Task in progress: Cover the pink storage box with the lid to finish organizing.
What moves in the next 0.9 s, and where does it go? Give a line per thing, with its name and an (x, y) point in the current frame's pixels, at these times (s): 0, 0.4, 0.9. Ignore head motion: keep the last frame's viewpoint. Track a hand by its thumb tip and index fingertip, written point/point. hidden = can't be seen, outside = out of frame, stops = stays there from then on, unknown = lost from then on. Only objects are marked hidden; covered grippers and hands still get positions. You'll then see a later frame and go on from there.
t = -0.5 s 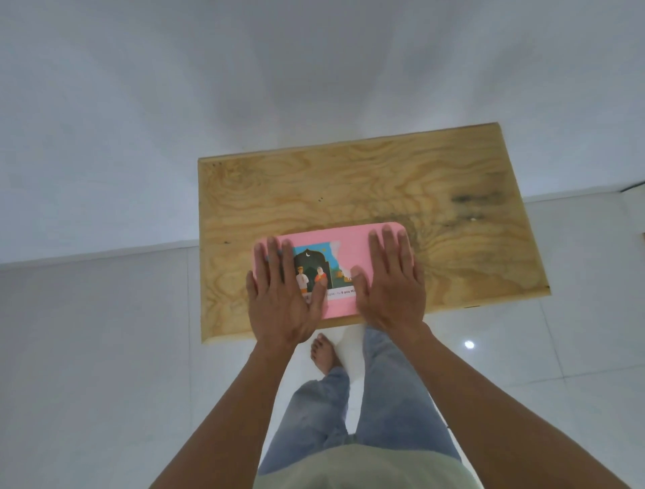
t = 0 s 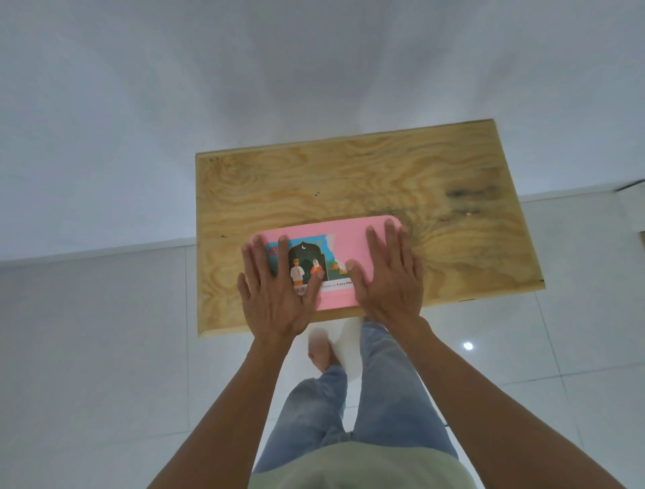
pink lidded storage box with picture sticker: (328, 264) (326, 253) (318, 182)
left hand: (317, 271)/(279, 239) (312, 257)/(273, 235) (306, 184)/(269, 168)
right hand: (356, 263)/(376, 231) (359, 254)/(383, 224) (349, 182)/(372, 155)

